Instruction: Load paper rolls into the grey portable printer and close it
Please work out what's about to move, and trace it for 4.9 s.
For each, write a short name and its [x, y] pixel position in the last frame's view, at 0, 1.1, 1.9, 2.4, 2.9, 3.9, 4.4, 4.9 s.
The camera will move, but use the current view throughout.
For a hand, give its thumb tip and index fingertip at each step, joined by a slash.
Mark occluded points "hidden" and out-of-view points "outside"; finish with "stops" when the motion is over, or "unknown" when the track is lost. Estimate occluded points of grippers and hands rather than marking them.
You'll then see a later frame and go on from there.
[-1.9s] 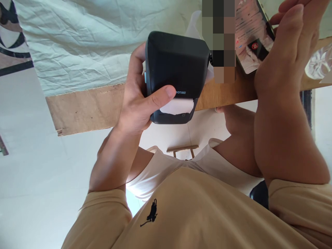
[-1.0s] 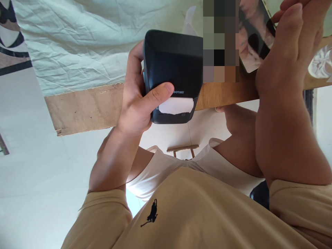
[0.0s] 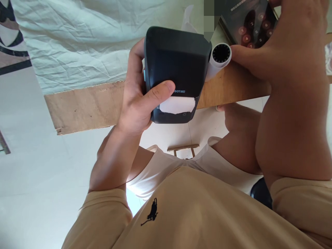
grey portable printer: [176, 73] [175, 71] [175, 64] [180, 65] [178, 65] [171, 72] [177, 70] [177, 70]
black smartphone: [250, 21] [261, 11] stops
thick white paper roll: hidden [177, 99] hidden hidden [182, 67] [245, 40] [267, 30] [246, 39]
left hand: [160, 89]/[155, 38] [155, 65]/[163, 28] [134, 44]/[162, 65] [139, 48]/[171, 54] [128, 49]/[168, 62] [150, 56]/[165, 68] [143, 50]/[170, 68] [149, 53]/[171, 67]
right hand: [231, 56]/outside [201, 94]/[211, 98] [197, 94]/[205, 97] [193, 97]/[217, 106] unknown

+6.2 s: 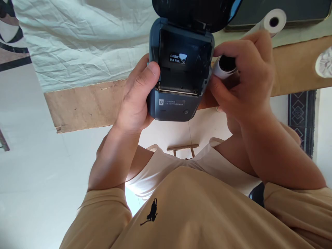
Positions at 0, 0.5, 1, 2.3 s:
thin paper roll with wide black core: [224, 67] [236, 56] [190, 54] [180, 104]
right hand: [214, 83]/[212, 55] [227, 73]/[244, 16] [191, 67]/[180, 41] [207, 77]/[201, 29]

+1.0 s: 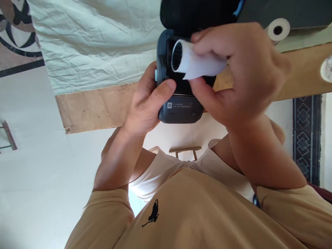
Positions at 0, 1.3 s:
grey portable printer: [183, 77] [191, 74]
thin paper roll with wide black core: [198, 59] [187, 107]
left hand: [168, 82]/[178, 68] [175, 90]/[179, 57]
right hand: [199, 72]/[188, 47] [214, 82]/[208, 36]

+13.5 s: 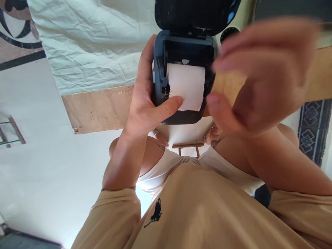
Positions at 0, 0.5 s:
thick white paper roll: [186, 82] [188, 105]
left hand: [180, 105]/[169, 40] [172, 112]/[158, 39]

